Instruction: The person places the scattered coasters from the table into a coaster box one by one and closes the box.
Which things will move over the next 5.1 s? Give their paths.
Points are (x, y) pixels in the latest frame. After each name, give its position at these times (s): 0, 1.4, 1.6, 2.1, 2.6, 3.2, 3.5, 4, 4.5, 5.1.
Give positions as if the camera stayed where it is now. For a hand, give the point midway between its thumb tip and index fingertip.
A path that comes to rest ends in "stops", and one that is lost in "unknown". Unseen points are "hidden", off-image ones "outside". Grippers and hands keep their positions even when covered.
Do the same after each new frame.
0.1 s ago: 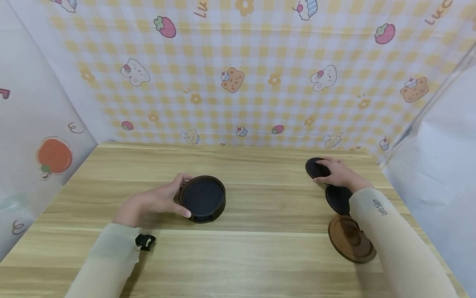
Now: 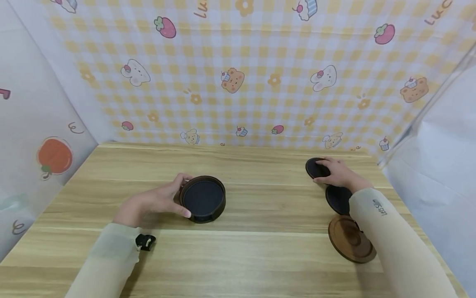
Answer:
round black coaster: (321, 169) (309, 168) (303, 167) (285, 169) (268, 172) (252, 172) (244, 173) (225, 173) (206, 181) (199, 190)
right hand: (314, 171) (304, 169) (298, 170) (279, 171) (263, 176) (247, 177) (239, 178) (220, 179) (201, 187) (193, 197)

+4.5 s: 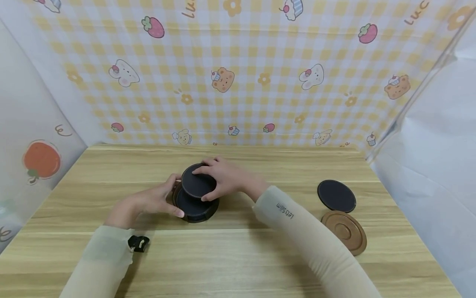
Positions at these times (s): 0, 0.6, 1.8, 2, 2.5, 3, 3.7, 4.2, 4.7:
round black coaster: (199, 180) (191, 190) (195, 196) stops
right hand: (193, 187) (185, 197) (193, 202) (202, 201) (233, 201) (264, 192) (317, 185) (329, 190) (331, 195)

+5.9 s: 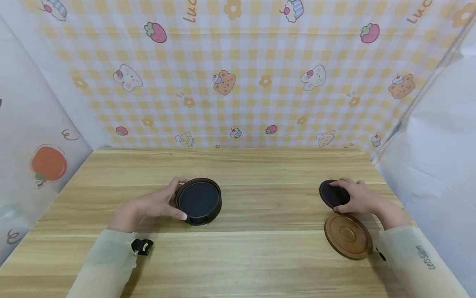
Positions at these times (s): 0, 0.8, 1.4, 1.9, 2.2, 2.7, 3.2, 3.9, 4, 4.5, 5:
round black coaster: (338, 195) (335, 193) (328, 193) (314, 192) (301, 193) (271, 196) (236, 200) (205, 196) (201, 197) (193, 198) (195, 198)
right hand: (330, 198) (328, 196) (321, 197) (308, 196) (295, 197) (265, 200) (229, 206) (199, 204) (196, 204) (187, 203) (188, 205)

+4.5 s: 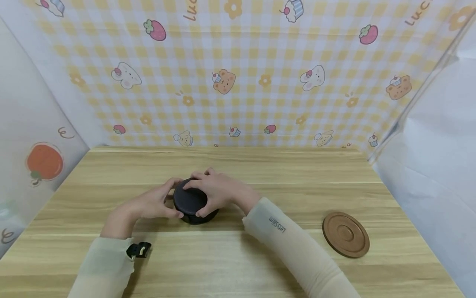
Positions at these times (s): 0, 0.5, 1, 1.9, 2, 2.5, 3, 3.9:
right hand: (186, 202) (187, 204) (193, 204) (240, 201) (247, 202) (287, 205) (321, 211) (337, 237)

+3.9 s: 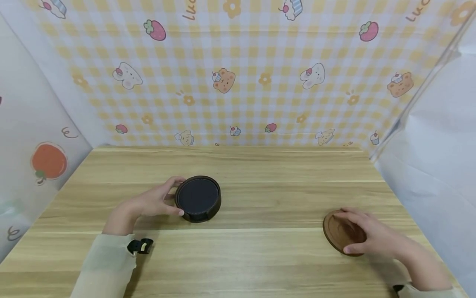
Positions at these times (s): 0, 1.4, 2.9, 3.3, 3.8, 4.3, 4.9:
round brown wooden lid: (346, 232) (329, 225) (268, 209) (252, 207) (229, 198) (207, 194) (193, 193)
right hand: (337, 235) (324, 232) (265, 214) (248, 211) (225, 203) (203, 200) (188, 199)

